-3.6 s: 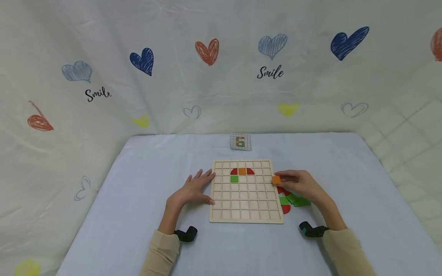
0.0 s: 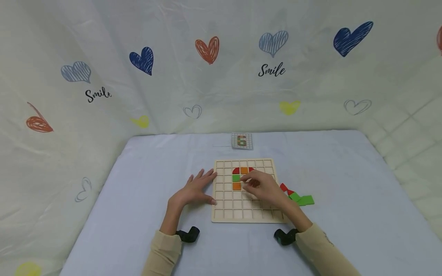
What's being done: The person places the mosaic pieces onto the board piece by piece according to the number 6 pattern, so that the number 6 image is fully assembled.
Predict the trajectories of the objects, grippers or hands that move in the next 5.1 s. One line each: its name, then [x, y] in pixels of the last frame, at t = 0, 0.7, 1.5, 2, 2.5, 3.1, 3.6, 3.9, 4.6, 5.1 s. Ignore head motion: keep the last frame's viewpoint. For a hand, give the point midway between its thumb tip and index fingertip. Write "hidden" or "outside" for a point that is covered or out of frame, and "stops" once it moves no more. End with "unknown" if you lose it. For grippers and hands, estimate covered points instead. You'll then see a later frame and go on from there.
green square tile: [294, 197] [294, 197] [294, 197] [294, 195] [293, 192] [292, 186] [287, 179] [281, 179] [268, 180] [256, 182]
right hand: [248, 185] [273, 176] [298, 192] [300, 197] [297, 194] [296, 187] [290, 181] [287, 180] [274, 183] [262, 184]

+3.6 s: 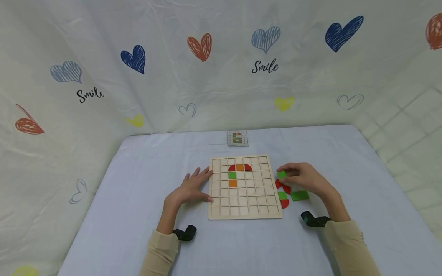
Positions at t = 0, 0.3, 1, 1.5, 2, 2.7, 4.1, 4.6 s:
green square tile: [282, 176] [276, 175] [264, 177] [252, 179] [245, 181] [240, 183] stops
right hand: [285, 177] [282, 176] [270, 179] [258, 181] [250, 183] [247, 184] [281, 188] [285, 186]

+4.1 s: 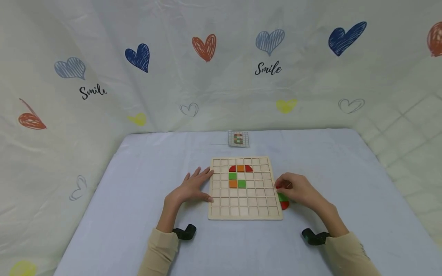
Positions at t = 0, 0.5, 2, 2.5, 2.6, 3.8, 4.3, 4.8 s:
red quarter-circle tile: [279, 185] [279, 185] [285, 183] [284, 180] [282, 180] [258, 183] [250, 183] [250, 183]
right hand: [282, 189] [285, 187] [287, 188] [286, 182] [284, 181] [260, 180] [258, 183] [257, 184]

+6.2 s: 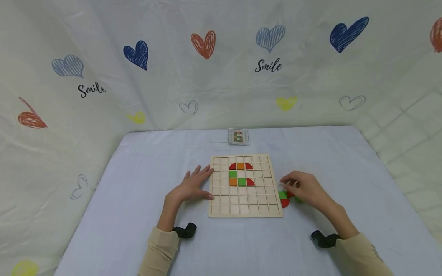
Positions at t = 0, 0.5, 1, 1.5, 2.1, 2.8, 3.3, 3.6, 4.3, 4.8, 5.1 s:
green square tile: hidden hidden [307, 195] [307, 195] [307, 194] [305, 192] [298, 189] [292, 189] [279, 189] [269, 189] [263, 188]
right hand: [290, 186] [302, 193] [309, 197] [311, 197] [310, 196] [309, 194] [306, 190] [299, 190] [285, 191] [275, 190] [269, 190]

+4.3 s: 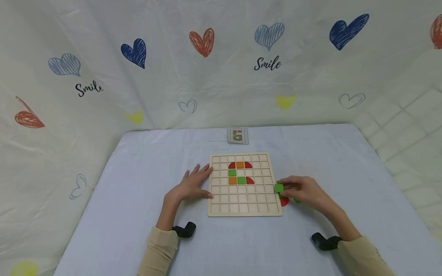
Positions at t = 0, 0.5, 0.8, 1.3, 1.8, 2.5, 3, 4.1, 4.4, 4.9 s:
green square tile: [278, 188] [268, 187] [262, 187] [256, 187] [254, 188] stops
right hand: [285, 189] [275, 189] [268, 188] [263, 190] [261, 190] [261, 189] [268, 189] [293, 192] stops

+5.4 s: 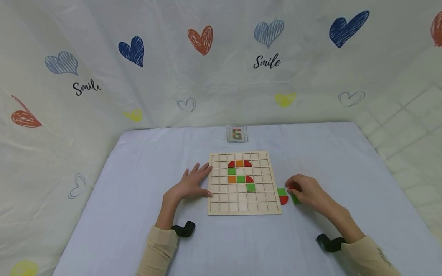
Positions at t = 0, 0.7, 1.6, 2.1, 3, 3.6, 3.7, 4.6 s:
red quarter-circle tile: [290, 187] [285, 185] [272, 190] [263, 192] [255, 196] [251, 196] stops
right hand: [293, 191] [289, 189] [279, 189] [269, 192] [261, 196] [258, 197] [258, 197] [276, 195]

